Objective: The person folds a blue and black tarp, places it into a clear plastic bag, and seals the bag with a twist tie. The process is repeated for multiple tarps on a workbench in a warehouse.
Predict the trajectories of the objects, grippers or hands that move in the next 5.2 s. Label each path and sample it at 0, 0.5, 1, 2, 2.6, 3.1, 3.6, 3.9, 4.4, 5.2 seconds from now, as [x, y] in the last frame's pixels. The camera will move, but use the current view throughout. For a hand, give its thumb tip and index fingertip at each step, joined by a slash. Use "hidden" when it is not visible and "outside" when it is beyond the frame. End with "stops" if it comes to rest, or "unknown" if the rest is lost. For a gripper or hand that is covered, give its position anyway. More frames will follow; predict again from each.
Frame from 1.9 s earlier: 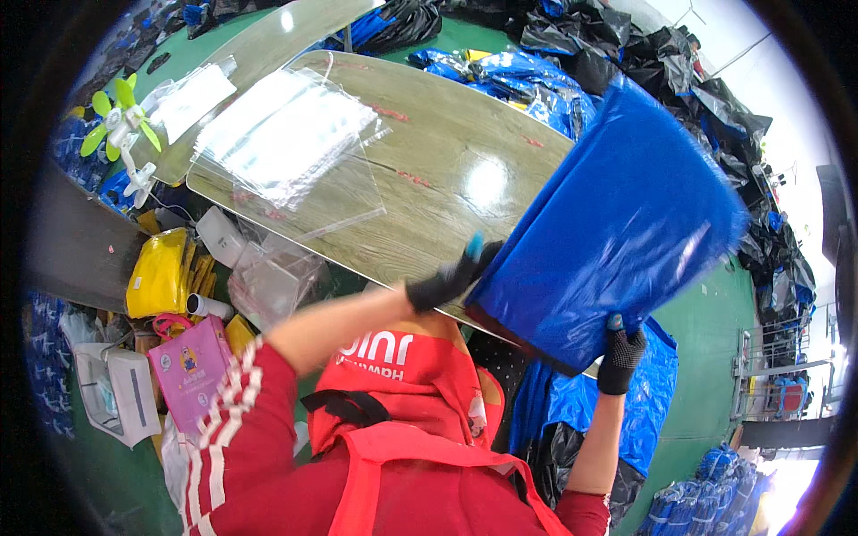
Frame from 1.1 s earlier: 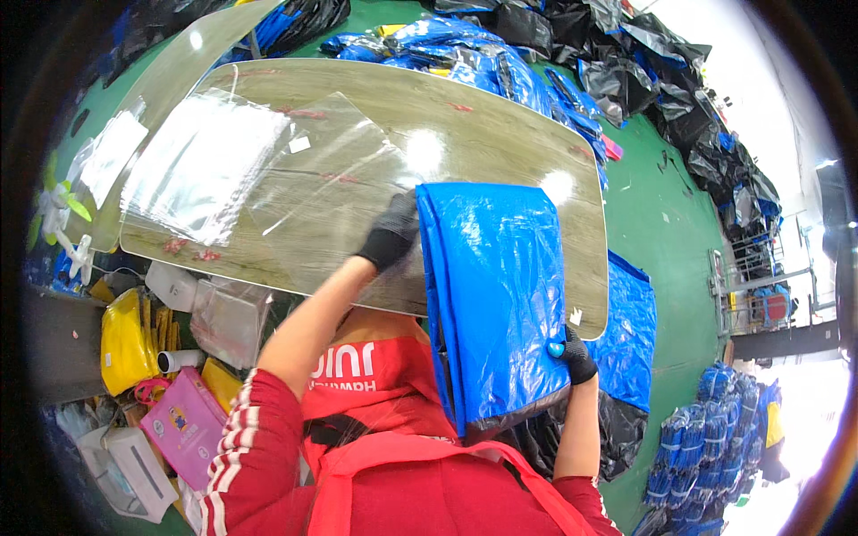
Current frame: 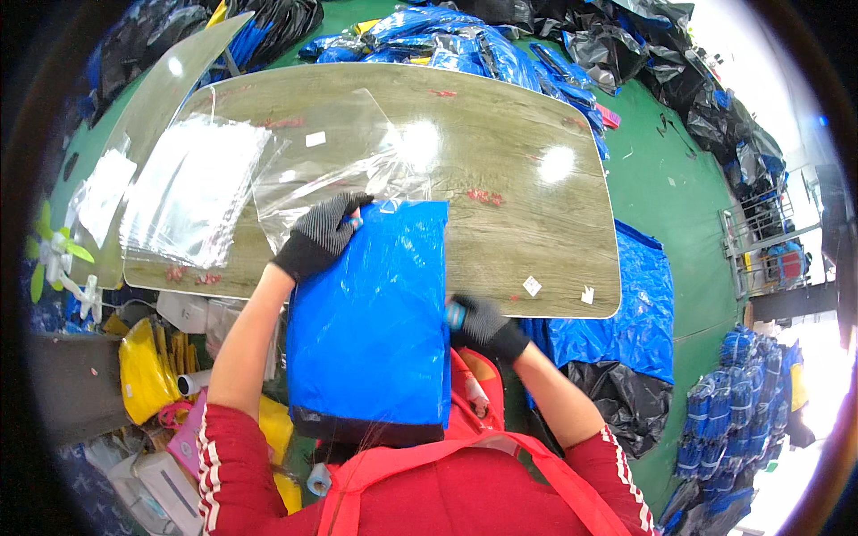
folded blue and black tarp: [371, 322] [378, 316] [377, 314] [392, 318] [434, 326] [432, 324] [445, 315] [446, 324] [441, 327] [512, 253]
clear plastic bag: [338, 167] [367, 155] [386, 152] [418, 188] [463, 200] [446, 246] [463, 286] [468, 297] [459, 319] [647, 323]
left hand: [359, 219]/[367, 198] [365, 234]/[370, 214] [319, 225]/[298, 205] [342, 270]/[342, 259] [374, 231]/[374, 234] [343, 307]/[348, 288] [401, 400]/[391, 341] [382, 344]/[386, 318] [404, 376]/[392, 328] [450, 315]/[448, 244]
right hand: [436, 302]/[437, 296] [433, 194]/[437, 207] [448, 235]/[448, 247] [445, 243]/[437, 244] [505, 271]/[501, 283] [511, 333]/[507, 320] [485, 396]/[488, 353] [474, 391]/[476, 362] [483, 351]/[487, 320] [549, 330]/[595, 237]

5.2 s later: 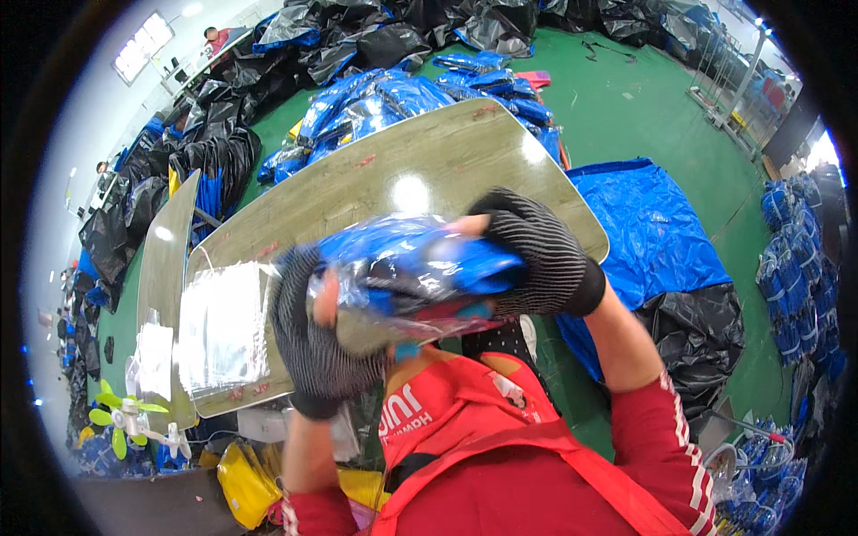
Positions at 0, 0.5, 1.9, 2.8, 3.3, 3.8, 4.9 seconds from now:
folded blue and black tarp: [409, 271] [385, 193] [432, 307] [447, 327] stops
clear plastic bag: [406, 281] [380, 205] [435, 316] [446, 323] stops
thin adhesive backing strip: hidden hidden hidden [406, 237] [390, 235] [488, 164] hidden
left hand: [407, 338]/[373, 288] [376, 278]/[284, 208] [330, 252]/[340, 251] [357, 268]/[369, 266] [361, 270]/[369, 265] [419, 275]/[415, 257] [413, 258]/[414, 255]
right hand: [467, 313]/[448, 221] [499, 148]/[476, 139] [443, 179]/[452, 183] [366, 261]/[367, 256] [378, 225]/[385, 226] [511, 81]/[495, 85] [510, 170]/[514, 175]

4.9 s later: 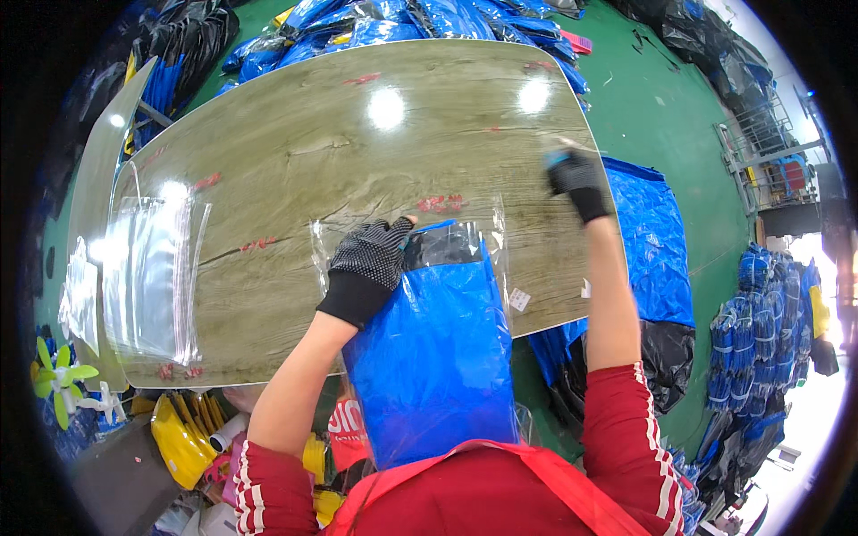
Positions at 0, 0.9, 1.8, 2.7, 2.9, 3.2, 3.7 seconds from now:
clear plastic bag: [429, 335] [438, 347] [435, 347] [433, 350] stops
left hand: [404, 243]/[405, 233] [450, 245]/[451, 234] [417, 262]/[415, 244] [365, 284]/[365, 258] [345, 266]/[349, 241] [336, 278]/[337, 268] [376, 268]/[377, 242]
right hand: [555, 159]/[555, 164] [488, 240]/[484, 232] [443, 234]/[442, 228] [395, 252]/[395, 246] [395, 264]/[396, 260] [402, 269]/[396, 258] [442, 273]/[482, 217]

